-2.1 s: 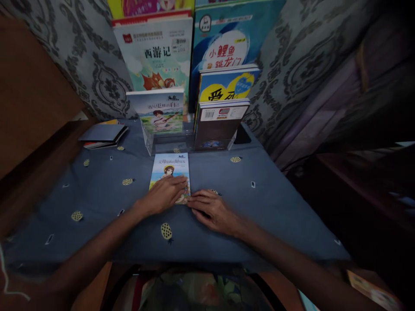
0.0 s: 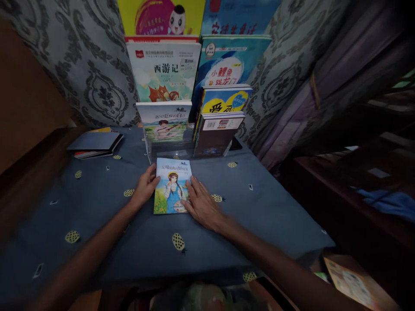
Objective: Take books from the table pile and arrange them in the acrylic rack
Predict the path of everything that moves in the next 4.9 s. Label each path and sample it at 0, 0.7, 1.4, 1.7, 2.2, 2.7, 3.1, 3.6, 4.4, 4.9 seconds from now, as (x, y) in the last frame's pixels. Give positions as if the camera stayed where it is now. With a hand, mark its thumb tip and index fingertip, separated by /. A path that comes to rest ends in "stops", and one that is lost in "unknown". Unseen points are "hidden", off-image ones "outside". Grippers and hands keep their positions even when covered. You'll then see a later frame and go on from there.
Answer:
paperback with straw-hat girl cover and blue back: (172, 185) (176, 159) (184, 194) stops
left hand: (160, 177)/(158, 164) (160, 164)/(159, 154) (163, 202)/(172, 202) (163, 202)/(173, 199) (160, 200)/(171, 188) (189, 186)/(190, 173) (206, 221)/(215, 208) (177, 191)/(181, 177) (164, 183)/(168, 174) (163, 209)/(183, 204)
right hand: (181, 201)/(184, 182) (195, 171)/(188, 164) (176, 187)/(162, 184) (172, 179)/(164, 170) (193, 176)/(185, 167) (194, 170)/(187, 162) (190, 176)/(186, 165) (189, 180)/(183, 170) (192, 229)/(182, 206) (196, 228)/(187, 200)

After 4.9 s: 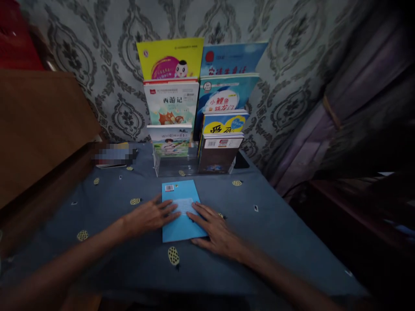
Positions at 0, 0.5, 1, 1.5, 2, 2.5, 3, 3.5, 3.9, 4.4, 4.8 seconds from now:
paperback with straw-hat girl cover and blue back: (182, 208) (184, 203) (185, 178) (178, 185) (178, 196) (175, 192) (174, 175) (169, 123) (171, 138) stops
left hand: (162, 220)/(181, 216) (168, 207)/(178, 203) (166, 176)/(170, 174) (162, 164)/(167, 165) (168, 166)/(174, 171) (165, 166)/(168, 169) (159, 153)/(159, 160) (147, 110)/(147, 123) (152, 129)/(151, 130) (152, 132)/(155, 133) (152, 132)/(156, 136)
right hand: (191, 242)/(185, 214) (202, 246)/(190, 210) (195, 184)/(191, 172) (188, 184)/(185, 182) (192, 187)/(185, 191) (197, 182)/(188, 183) (185, 172)/(181, 172) (187, 124)/(184, 122) (185, 134)/(184, 131) stops

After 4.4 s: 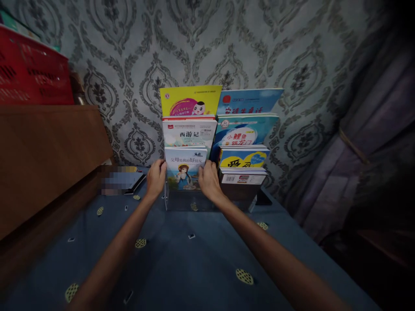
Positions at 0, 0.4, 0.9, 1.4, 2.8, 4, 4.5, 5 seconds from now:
left hand: (165, 163)/(168, 164) (165, 163)/(168, 167) (164, 160)/(167, 165) (165, 160)/(166, 165) (167, 151)/(170, 146) (166, 153)/(168, 152) (165, 155)/(167, 151) (147, 185)/(144, 176)
right hand: (201, 167)/(200, 164) (200, 165)/(200, 163) (202, 166)/(200, 164) (203, 167)/(199, 163) (193, 162)/(184, 146) (199, 168)/(184, 155) (199, 173)/(185, 157) (198, 235)/(178, 230)

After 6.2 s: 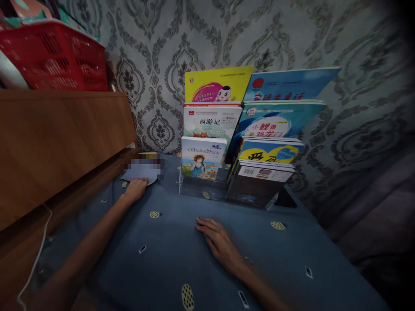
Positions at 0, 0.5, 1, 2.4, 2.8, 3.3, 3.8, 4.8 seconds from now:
thin plain gray-blue notebook: (141, 175) (146, 203) (201, 229) (204, 227) stops
left hand: (143, 185)/(147, 183) (153, 218)/(158, 216) (220, 268)/(222, 254) (187, 209)/(187, 206) (200, 228)/(203, 213) (163, 243)/(177, 230) (171, 243)/(182, 229) (232, 272)/(244, 267)
right hand: (206, 234)/(195, 228) (205, 233)/(194, 225) (211, 227)/(201, 219) (217, 227)/(214, 213) (221, 228)/(217, 213) stops

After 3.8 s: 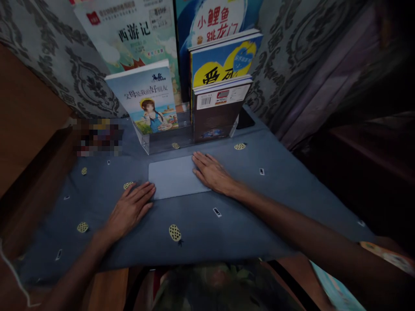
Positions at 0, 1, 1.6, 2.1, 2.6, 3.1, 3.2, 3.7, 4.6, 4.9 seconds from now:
thin plain gray-blue notebook: (178, 176) (178, 176) (178, 176) (178, 176) (177, 171) (188, 180) (188, 182) stops
left hand: (152, 203)/(159, 187) (207, 200)/(217, 191) (195, 191)/(203, 184) (180, 195)/(193, 186) (172, 172)/(175, 161) (170, 169)/(165, 161) (169, 175)/(166, 168) (170, 173)/(172, 164) (173, 179)/(174, 165) (179, 209)/(181, 184)
right hand: (194, 171)/(189, 159) (195, 168)/(191, 157) (203, 180)/(193, 173) (196, 166)/(190, 159) (205, 152)/(202, 162) (203, 161)/(201, 162) (199, 165)/(202, 166) (198, 163)/(195, 157) (196, 166)/(191, 156) (196, 166)/(191, 156)

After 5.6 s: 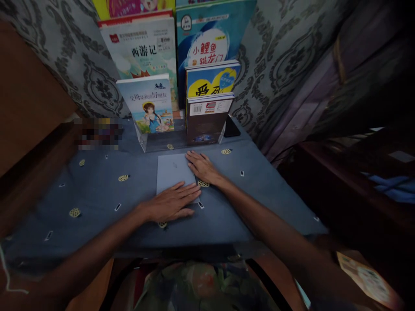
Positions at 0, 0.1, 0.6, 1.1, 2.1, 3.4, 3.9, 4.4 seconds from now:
thin plain gray-blue notebook: (176, 179) (176, 179) (176, 179) (176, 179) (176, 179) (171, 172) (170, 171) (159, 158)
left hand: (194, 212)/(205, 193) (191, 201)/(200, 184) (186, 169)/(188, 157) (189, 184)/(197, 173) (166, 163)/(170, 157) (157, 149)/(157, 153) (154, 145)/(158, 149) (134, 143)/(139, 140)
right hand: (188, 164)/(184, 156) (189, 163)/(183, 156) (192, 158)/(187, 147) (191, 160)/(186, 155) (183, 180)/(182, 164) (183, 177)/(181, 161) (183, 164)/(179, 159) (176, 160)/(177, 164)

